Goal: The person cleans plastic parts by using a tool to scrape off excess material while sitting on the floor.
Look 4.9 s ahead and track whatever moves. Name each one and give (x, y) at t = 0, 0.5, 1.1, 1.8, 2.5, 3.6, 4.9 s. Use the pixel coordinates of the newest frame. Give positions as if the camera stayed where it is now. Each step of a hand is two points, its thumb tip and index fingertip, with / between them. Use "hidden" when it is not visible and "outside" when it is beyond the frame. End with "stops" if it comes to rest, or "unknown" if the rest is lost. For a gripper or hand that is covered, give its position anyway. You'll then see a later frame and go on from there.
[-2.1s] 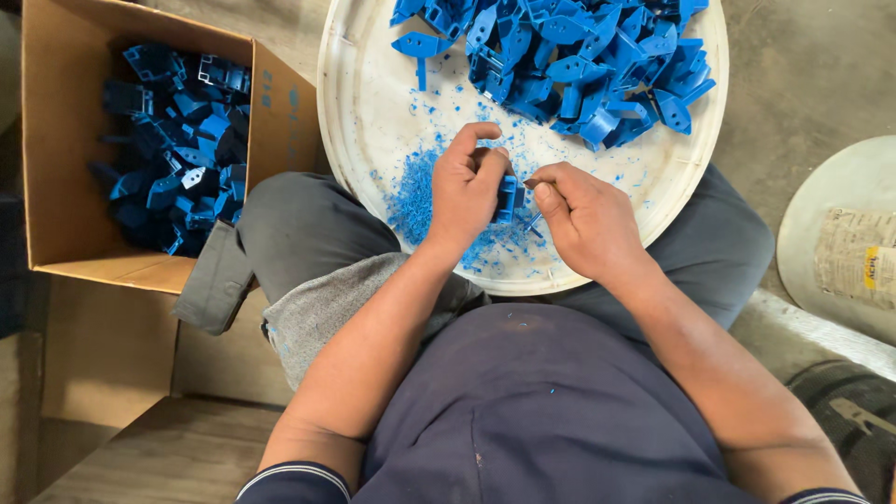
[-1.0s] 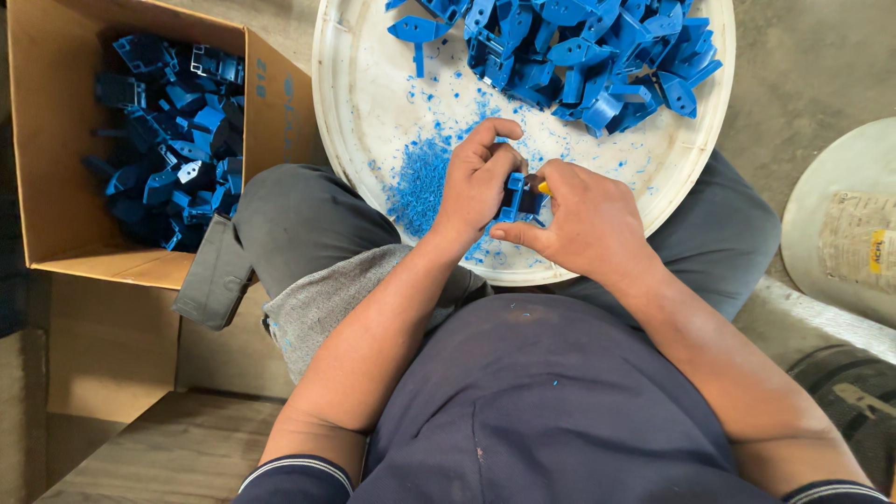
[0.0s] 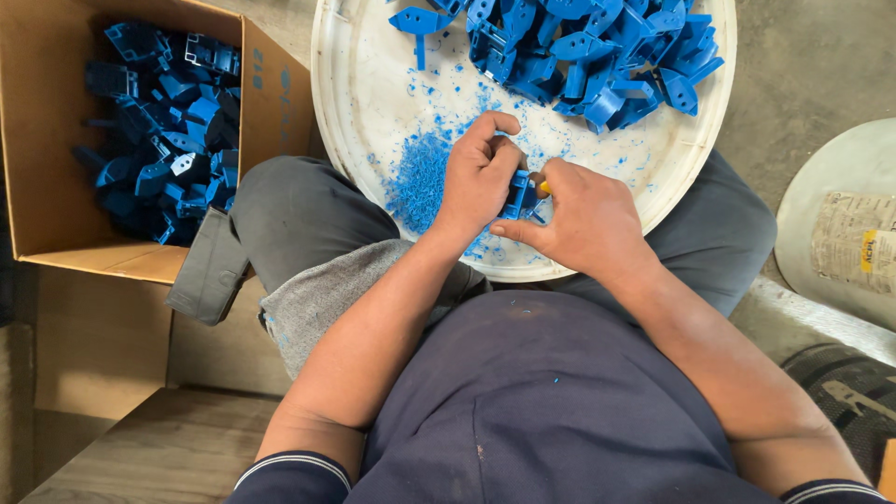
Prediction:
blue plastic part: (521, 195) (518, 193) (513, 180) (519, 184) (522, 188) (521, 190) (524, 177)
yellow-handled scraping knife: (543, 188) (539, 199) (541, 197) (560, 174) (559, 175) (551, 189) (549, 176)
left hand: (515, 149)/(519, 134) (511, 148)/(516, 134) (504, 136)/(503, 130) (501, 134)/(519, 164) (513, 136)/(519, 160) (520, 140)/(517, 170) (507, 139)/(508, 166)
right hand: (495, 236)/(545, 188) (494, 231)/(543, 206) (506, 209)/(531, 198) (517, 213)/(556, 179) (510, 209)/(556, 186) (510, 208)/(552, 195) (516, 204)/(555, 183)

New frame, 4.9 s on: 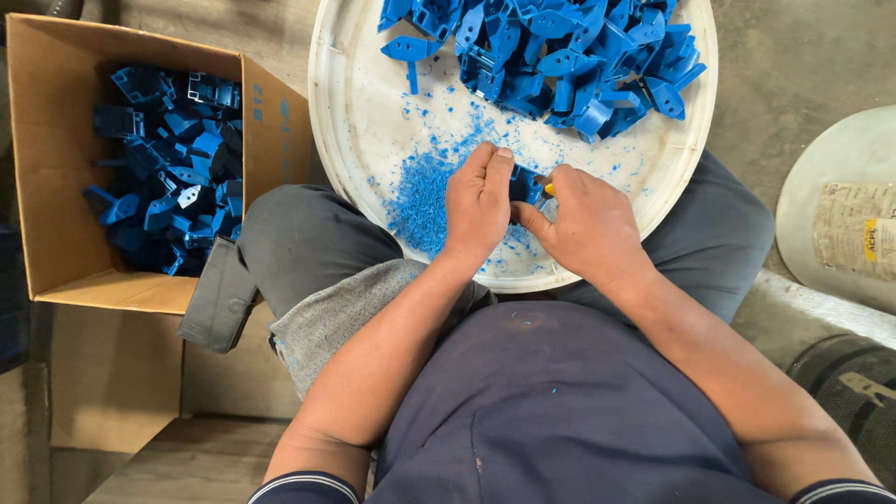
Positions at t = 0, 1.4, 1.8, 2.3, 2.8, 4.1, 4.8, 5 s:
left hand: (504, 152)/(506, 178) (513, 154)/(502, 156) (518, 169)/(505, 160) (517, 172)/(505, 159) (518, 158)/(509, 160) (522, 154)/(516, 172) stops
right hand: (516, 214)/(554, 193) (511, 217)/(548, 195) (509, 212)/(551, 208) (510, 210)/(550, 213) (517, 207)/(550, 204) (498, 252)/(547, 195) stops

